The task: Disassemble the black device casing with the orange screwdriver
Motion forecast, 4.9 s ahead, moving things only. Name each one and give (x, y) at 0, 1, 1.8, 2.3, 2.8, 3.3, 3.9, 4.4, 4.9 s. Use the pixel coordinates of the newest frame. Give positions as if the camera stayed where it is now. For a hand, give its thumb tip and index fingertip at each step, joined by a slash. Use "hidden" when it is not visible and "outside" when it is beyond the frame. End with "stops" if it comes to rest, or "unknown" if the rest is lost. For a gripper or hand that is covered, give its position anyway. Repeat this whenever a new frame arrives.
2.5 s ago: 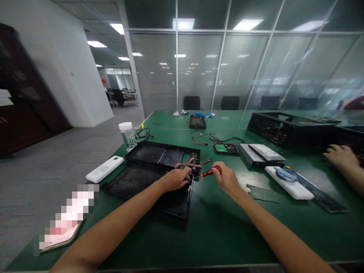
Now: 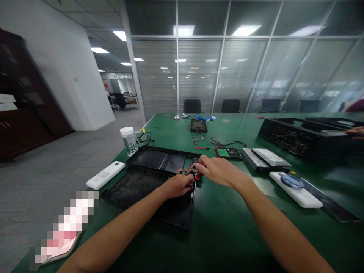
orange-handled screwdriver: (198, 177) (218, 160) (194, 259) (209, 241) (213, 196) (215, 169) (207, 177) (213, 170) (209, 179)
black casing panel with small circuit board: (148, 195) (147, 192) (154, 197) (170, 197) (176, 157) (173, 159) stops
black casing panel with ribbon cables: (164, 161) (164, 161) (163, 161) (165, 155) (164, 185) (156, 192) stops
left hand: (189, 190)/(191, 186) (190, 191)/(192, 191) (171, 171)/(173, 167) (172, 173)/(171, 169) (164, 213)/(162, 209) (167, 202)/(165, 198) (175, 177)/(177, 179) (198, 188)/(200, 190) (195, 187)/(197, 189)
right hand: (197, 166)/(202, 169) (230, 147)/(232, 154) (194, 249)/(189, 234) (214, 233)/(209, 230) (212, 175)/(207, 169) (214, 170)/(216, 174) (204, 177)/(209, 183) (211, 171)/(213, 176) (204, 183)/(209, 191)

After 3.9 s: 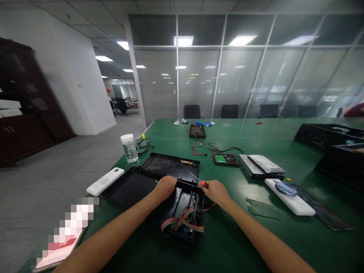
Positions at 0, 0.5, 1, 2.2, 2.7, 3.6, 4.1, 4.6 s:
orange-handled screwdriver: (204, 184) (210, 177) (205, 185) (217, 176) (206, 183) (194, 181) stops
left hand: (173, 184)/(175, 185) (194, 195)/(196, 196) (192, 194)/(193, 196) (189, 191)/(192, 191) (190, 192)/(193, 192) (188, 191)/(192, 193) stops
right hand: (201, 184)/(205, 190) (207, 178)/(210, 183) (200, 189)/(206, 198) (224, 166)/(224, 171) (215, 173)/(214, 179) (194, 171)/(200, 171) (191, 175)/(198, 174) (193, 174)/(197, 176)

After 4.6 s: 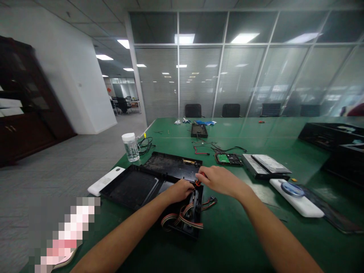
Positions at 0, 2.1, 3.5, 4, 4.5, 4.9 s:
orange-handled screwdriver: (197, 184) hidden (222, 182) (226, 179) (223, 174) (216, 181)
black casing panel with small circuit board: (173, 165) (167, 199) (152, 195) stops
black casing panel with ribbon cables: (154, 194) hidden (169, 162) stops
left hand: (192, 192)/(194, 196) (171, 231)/(170, 232) (193, 192)/(193, 194) (192, 193)/(193, 195) (192, 194)/(193, 197) (191, 193)/(193, 192)

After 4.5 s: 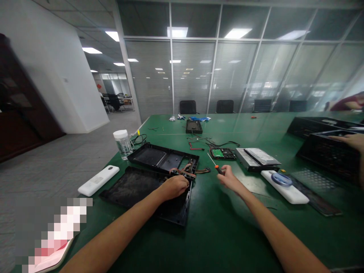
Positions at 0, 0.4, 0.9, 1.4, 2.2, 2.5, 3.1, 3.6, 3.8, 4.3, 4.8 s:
orange-handled screwdriver: (217, 168) (211, 174) (204, 181) (189, 175) (190, 173) (192, 174) (213, 161) (207, 218) (197, 256) (209, 243) (215, 203)
black casing panel with small circuit board: (146, 193) (146, 192) (147, 193) (146, 192) (147, 193) (147, 192) (146, 194) (147, 193) (155, 199) (169, 206) (172, 162)
black casing panel with ribbon cables: (163, 159) (163, 159) (163, 159) (163, 159) (163, 159) (163, 159) (163, 159) (163, 159) (163, 159) (164, 158) (156, 192)
left hand: (187, 189)/(188, 191) (186, 188)/(188, 187) (186, 188)/(189, 184) (186, 188)/(188, 185) (185, 188)/(189, 184) (186, 188)/(192, 181) (187, 187)/(191, 188) (183, 191)/(183, 191) (170, 169)/(171, 164) (168, 173)/(169, 171) (155, 225)/(157, 226)
right hand: (217, 175)/(220, 168) (222, 169)/(221, 173) (212, 176)/(211, 179) (187, 168)/(191, 167) (189, 165)/(195, 166) (191, 165)/(197, 168) (221, 173)/(217, 169) (195, 218)/(190, 215) (194, 246)/(191, 240) (214, 241)/(209, 237) (200, 189)/(193, 178)

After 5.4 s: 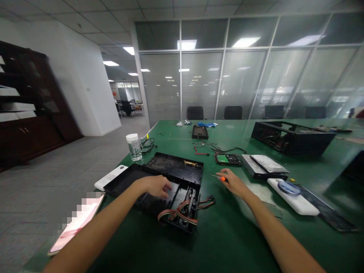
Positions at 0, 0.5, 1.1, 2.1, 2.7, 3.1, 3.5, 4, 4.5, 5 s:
orange-handled screwdriver: (222, 179) (214, 186) (216, 177) (218, 175) (206, 183) (204, 184) (193, 177) (194, 174) (194, 176) (227, 170)
left hand: (166, 198)/(171, 193) (174, 181)/(175, 183) (187, 186)/(190, 188) (189, 190)/(192, 192) stops
right hand: (221, 181)/(216, 175) (213, 188)/(207, 181) (214, 180)/(213, 180) (220, 181)/(220, 177) (214, 176)/(214, 181) (212, 177)/(212, 181) (193, 167)/(197, 166) (189, 163)/(197, 165) (191, 164)/(199, 168) (234, 176)/(229, 175)

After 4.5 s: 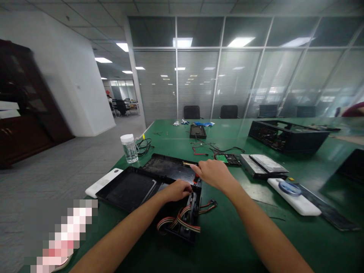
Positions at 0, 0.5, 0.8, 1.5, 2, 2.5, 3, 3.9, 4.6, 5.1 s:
orange-handled screwdriver: (196, 180) (230, 172) (241, 181) outside (208, 242) (219, 207) (226, 186) (224, 188) (220, 181) (220, 182)
black casing panel with small circuit board: (172, 167) (172, 167) (172, 167) (173, 168) (173, 160) (160, 194) (156, 199) (152, 197) stops
black casing panel with ribbon cables: (151, 197) (149, 198) (151, 198) (162, 210) (167, 202) (167, 164) stops
left hand: (189, 194)/(192, 195) (191, 194)/(193, 194) (179, 187)/(181, 188) (178, 181)/(179, 178) (178, 174)/(180, 173) (161, 218)/(162, 218) (158, 226)/(160, 226) (193, 199)/(194, 201) (191, 198)/(191, 200) (194, 197)/(192, 199)
right hand: (193, 167)/(201, 171) (238, 179)/(231, 177) (228, 185)/(225, 184) outside/(204, 257) (216, 247)/(208, 235) (197, 187)/(189, 179) (228, 187)/(222, 185) (224, 187)/(216, 183) (218, 185)/(216, 183) (218, 185)/(219, 189)

